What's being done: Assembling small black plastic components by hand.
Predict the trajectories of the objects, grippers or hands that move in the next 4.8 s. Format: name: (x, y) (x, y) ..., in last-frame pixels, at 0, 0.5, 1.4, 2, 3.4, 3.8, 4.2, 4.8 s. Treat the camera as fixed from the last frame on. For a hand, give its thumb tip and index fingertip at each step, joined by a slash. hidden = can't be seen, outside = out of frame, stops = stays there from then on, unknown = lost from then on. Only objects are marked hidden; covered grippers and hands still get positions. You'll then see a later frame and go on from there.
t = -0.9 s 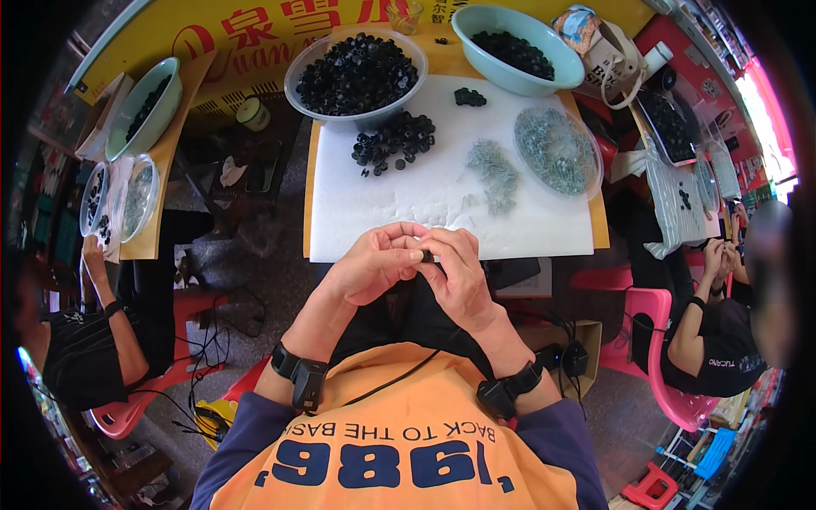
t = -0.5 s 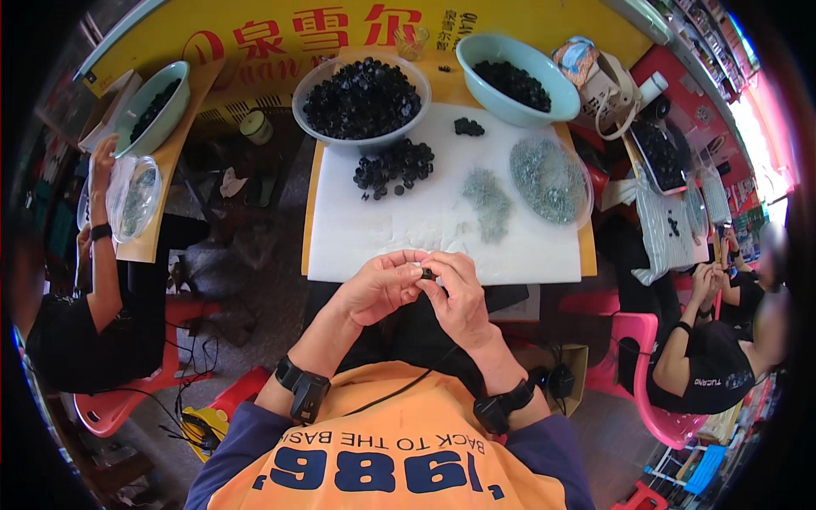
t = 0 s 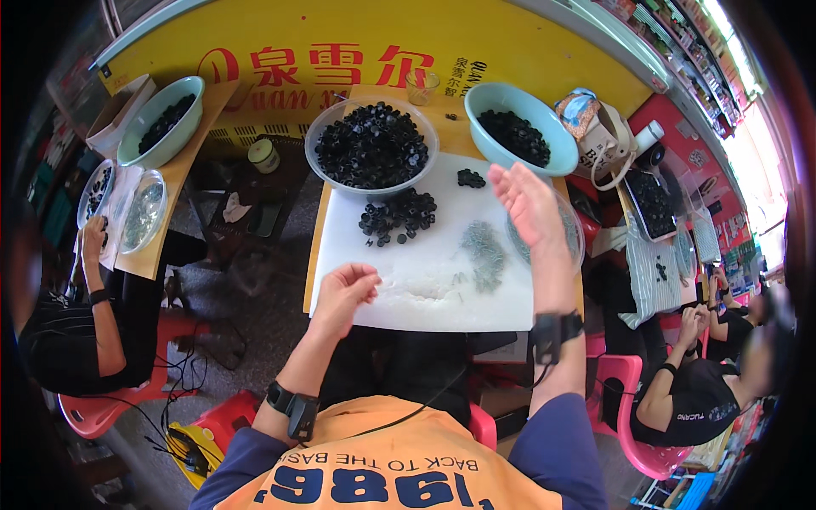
small black plastic base: hidden hidden (447, 309) (481, 308) (455, 319) stops
left hand: (374, 274)/(374, 271) (365, 245)/(362, 241) (437, 298)/(438, 300) (438, 253)/(438, 246) (448, 316)/(448, 306) (443, 319)/(443, 311) (439, 322)/(442, 311) (437, 322)/(436, 312)
right hand: (514, 169)/(500, 162) (424, 294)/(420, 279) (446, 314)/(454, 302) (484, 315)/(484, 302) (456, 325)/(455, 310) stops

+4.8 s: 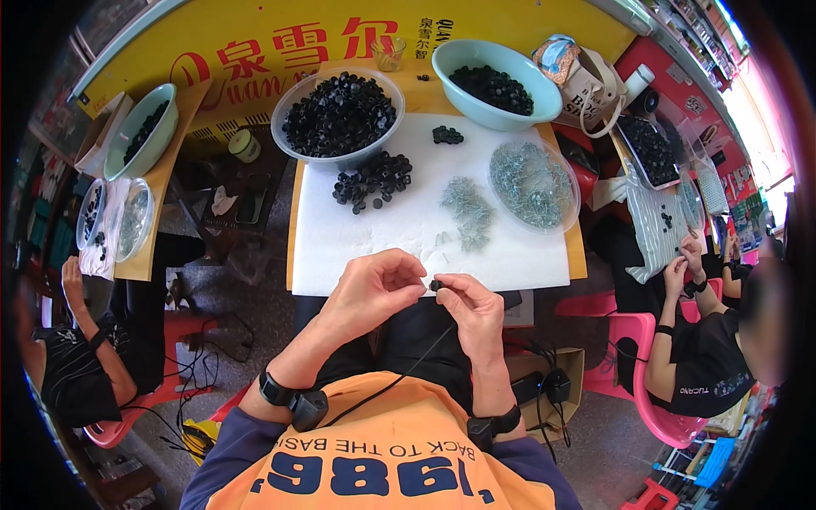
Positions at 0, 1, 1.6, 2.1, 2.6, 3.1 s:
small black plastic base: (435, 284) (431, 277) (425, 279) (443, 272) (447, 268) (417, 273)
round black plastic cap: hidden hidden hidden hidden (401, 235) (396, 272)
left hand: (418, 287)/(418, 276) (417, 272)/(418, 271) (415, 277)/(417, 277) (375, 207)/(379, 193) (392, 233)/(397, 223) (382, 270)/(396, 257)
right hand: (437, 293)/(435, 276) (432, 284)/(435, 267) (426, 285)/(428, 269) (443, 278)/(444, 263) (445, 276)/(447, 262) (421, 283)/(419, 266)

